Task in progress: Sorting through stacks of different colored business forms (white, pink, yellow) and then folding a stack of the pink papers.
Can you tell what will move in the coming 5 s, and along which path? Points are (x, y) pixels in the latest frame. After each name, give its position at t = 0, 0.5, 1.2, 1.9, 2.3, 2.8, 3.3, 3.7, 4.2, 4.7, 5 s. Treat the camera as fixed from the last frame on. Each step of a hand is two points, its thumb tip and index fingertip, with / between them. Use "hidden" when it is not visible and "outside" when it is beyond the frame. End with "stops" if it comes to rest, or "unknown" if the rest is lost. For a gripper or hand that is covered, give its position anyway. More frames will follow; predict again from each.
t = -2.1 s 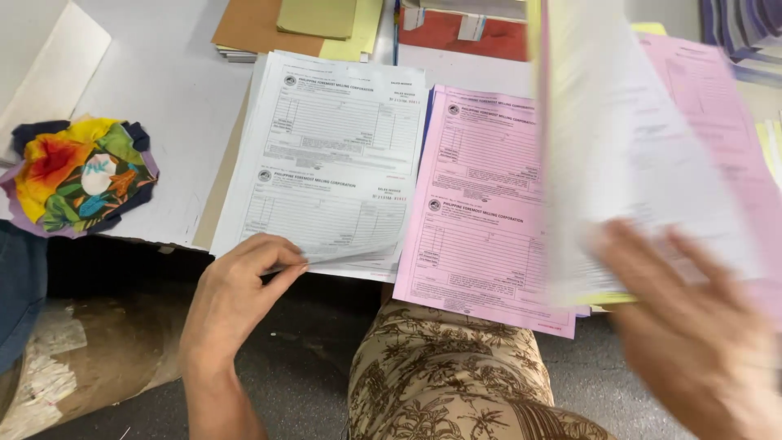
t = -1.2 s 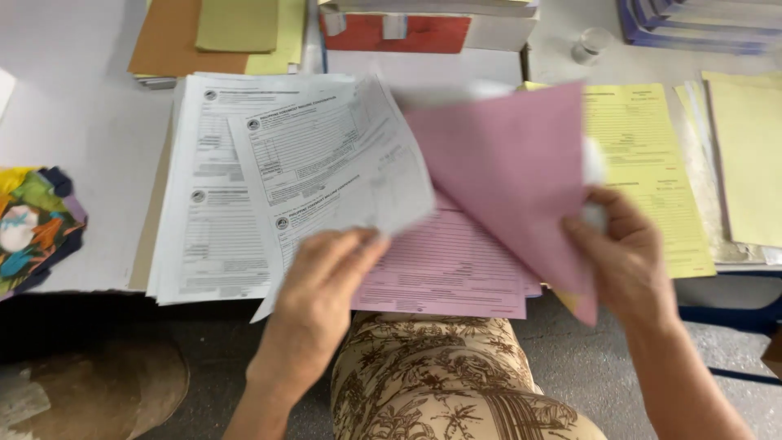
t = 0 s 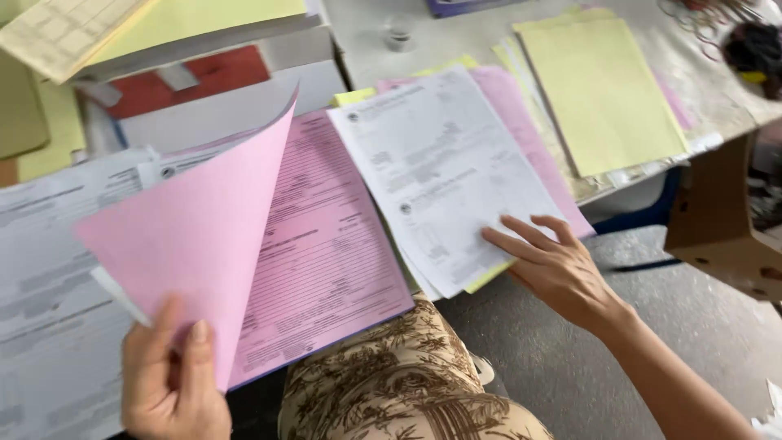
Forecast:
bundle of collated white, pink and yellow forms: (455, 177) (431, 158) (434, 171) (428, 150) (433, 134) (462, 52) (402, 139) (477, 144) (463, 145) (465, 141) (461, 137)
white form sheet: (116, 287) (197, 225) (319, 202) (312, 160) (333, 118) hidden hidden hidden hidden hidden hidden
pink form sheet: (202, 244) (250, 199) (298, 214) (334, 226) hidden hidden hidden hidden hidden hidden hidden
yellow form sheet: (442, 193) (442, 193) (442, 193) (442, 193) (462, 243) (446, 203) (427, 208) hidden hidden hidden hidden
white form sheet: (61, 318) (61, 318) (61, 318) (61, 318) (61, 318) (61, 318) (61, 318) (61, 318) (70, 325) (102, 300) (62, 314)
left hand: (201, 329)/(181, 303) (306, 282)/(281, 247) (430, 263)/(428, 265) (445, 231)/(458, 214) (429, 267)/(422, 264) (421, 265)/(418, 265) (427, 373)/(439, 341) (124, 438)/(94, 380) outside/(87, 437) (95, 424)/(83, 419) (35, 405)/(55, 409)
right hand: (505, 275)/(492, 255) (497, 263)/(502, 252) (477, 237)/(459, 234) (472, 236)/(467, 219) (492, 206)/(475, 189) (585, 77)/(547, 40) (467, 235)/(444, 218) (515, 210)/(515, 180) stops

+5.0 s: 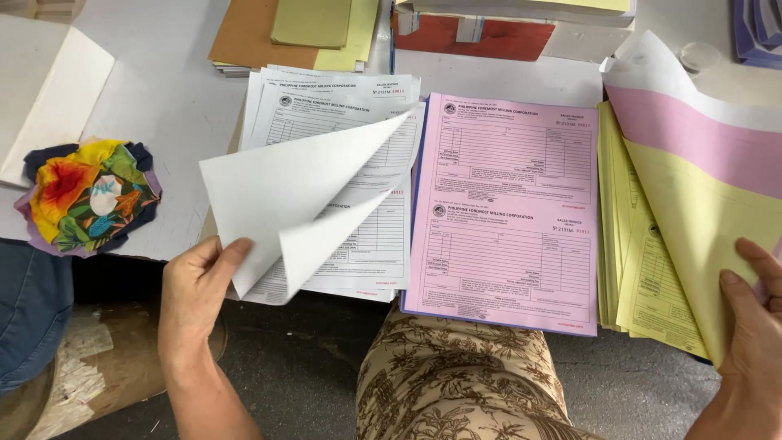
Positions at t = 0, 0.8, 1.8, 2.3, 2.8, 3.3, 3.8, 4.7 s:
bundle of collated white, pink and yellow forms: (696, 177) (680, 175) (739, 153) (681, 191) outside (689, 146) (689, 119) (702, 152)
white form sheet: (293, 183) (466, 206) (423, 161) (551, 281) hidden hidden hidden hidden
pink form sheet: (507, 210) (507, 210) (510, 155) hidden hidden hidden hidden hidden
left hand: (242, 243)/(247, 253) (458, 319)/(464, 306) (466, 232)/(461, 212) (613, 318)/(639, 310) outside (557, 179)/(553, 147) (528, 153)/(533, 131) (561, 155)/(515, 29)
right hand: (729, 276)/(740, 250) (706, 262)/(723, 237) outside (714, 292)/(692, 273) outside (774, 243)/outside outside outside

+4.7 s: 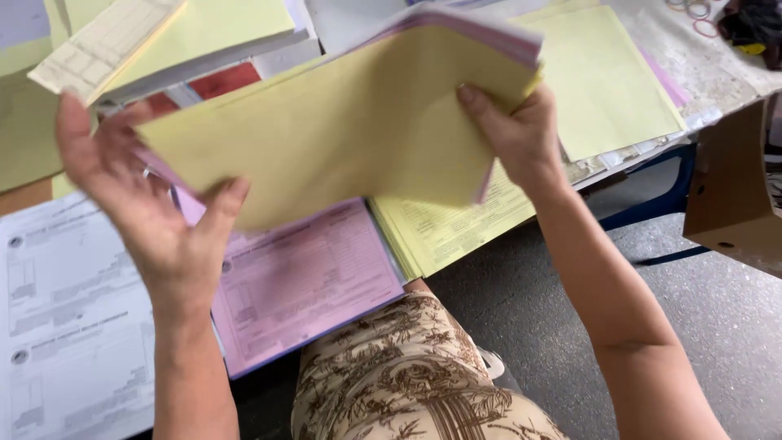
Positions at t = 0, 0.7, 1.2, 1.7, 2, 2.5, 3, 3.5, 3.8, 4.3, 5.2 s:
bundle of collated white, pink and yellow forms: (348, 128) (528, 95) stops
thick stack of yellow forms: (452, 220) (452, 220) (452, 220) (399, 157) (401, 150) (423, 95) (215, 282) (185, 304) (186, 298) (186, 302) outside
left hand: (247, 181)/(87, 114) (288, 263)/(284, 246) (289, 265)/(286, 250) (295, 266)/(289, 249) (413, 241)/(419, 204) (282, 156)/(150, 81) (138, 244)/(146, 230) (191, 266)/(185, 211) (204, 274)/(131, 198) (189, 264)/(130, 215) (12, 316)/(60, 287)
right hand: (467, 93)/(464, 83) (633, 97)/(710, 65) (443, 258)/(423, 211) (453, 242)/(432, 218) (451, 234)/(436, 212) (476, 92)/(471, 74) (313, 171)/(318, 155) (309, 209)/(277, 175) (316, 246)/(282, 219) (312, 225)/(260, 217) (330, 120)/(311, 99)

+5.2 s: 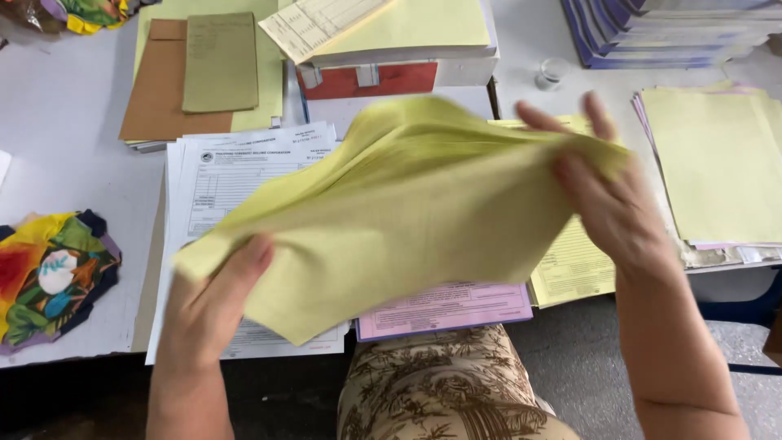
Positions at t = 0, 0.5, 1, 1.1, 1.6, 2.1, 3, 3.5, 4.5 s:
thick stack of yellow forms: (403, 214) (433, 215) (400, 205) (405, 187) (405, 195) (376, 250) (403, 265) (398, 270) (396, 271)
left hand: (260, 242)/(277, 226) (289, 301)/(280, 268) (295, 268)/(221, 211) (276, 238)/(237, 203) (293, 192)/(281, 142) (308, 181)/(311, 171) (316, 247)/(314, 218) (311, 248)/(311, 224) (305, 292)/(299, 215)
right hand: (561, 146)/(530, 119) (592, 195)/(589, 166) (507, 196)/(511, 183) (513, 195)/(518, 188) (476, 171)/(469, 160) (439, 264)/(430, 201) (354, 181)/(366, 121) (460, 92)/(498, 37) (466, 226)/(480, 176)

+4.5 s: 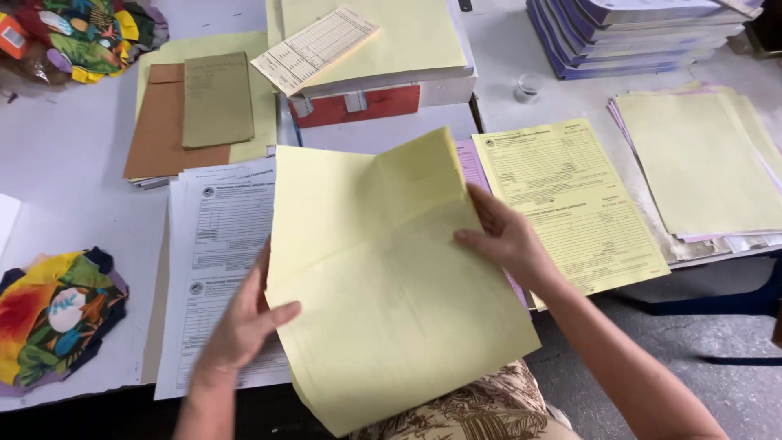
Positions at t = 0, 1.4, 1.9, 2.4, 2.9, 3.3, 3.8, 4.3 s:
thick stack of yellow forms: (391, 281) (394, 183) (395, 193) (428, 215) (430, 254) (409, 294) (408, 231) (437, 246)
left hand: (302, 307)/(292, 233) (290, 240)/(236, 208) (293, 232)/(257, 188) (348, 218)/(389, 198) (332, 225)/(361, 184) (329, 271)/(284, 223) (302, 263)/(315, 255) (271, 287)/(224, 238)
right hand: (455, 232)/(465, 182) (518, 197)/(529, 167) (501, 182)/(517, 139) (473, 173)/(462, 160) (477, 200)/(471, 156) (469, 278)/(459, 210) (542, 199)/(524, 190) (616, 237)/(622, 213)

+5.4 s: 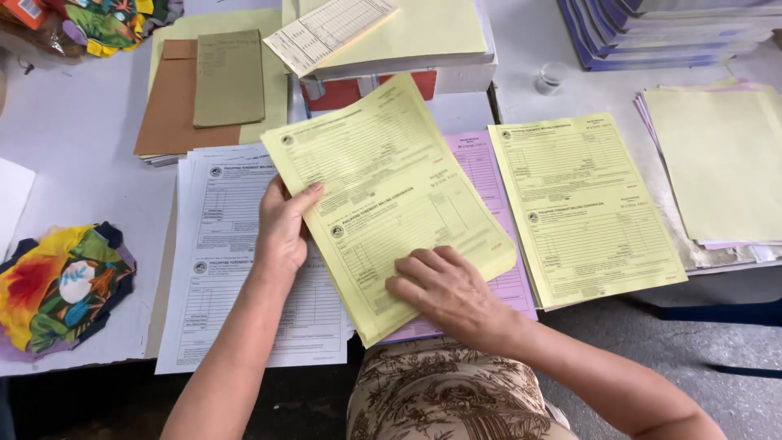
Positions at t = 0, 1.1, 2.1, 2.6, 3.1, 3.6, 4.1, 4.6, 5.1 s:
thick stack of yellow forms: (389, 208) (433, 251) (443, 265) (457, 229) (425, 186) (444, 190) (599, 174) (599, 198) (592, 194)
left hand: (321, 182)/(314, 169) (357, 176)/(335, 132) (378, 216)/(377, 174) (332, 274)/(318, 218) (336, 246)/(320, 221) (346, 284)/(300, 231) (525, 171)/(512, 120) (538, 209)/(534, 176) (423, 292)/(419, 256)
right hand: (416, 292)/(393, 279) (449, 186)/(437, 138) (473, 187)/(454, 144) (573, 228)/(613, 166) (525, 202)/(541, 175) (526, 222)/(544, 184) (697, 130)/(717, 74) (628, 167)/(624, 143) (632, 170)/(629, 144)

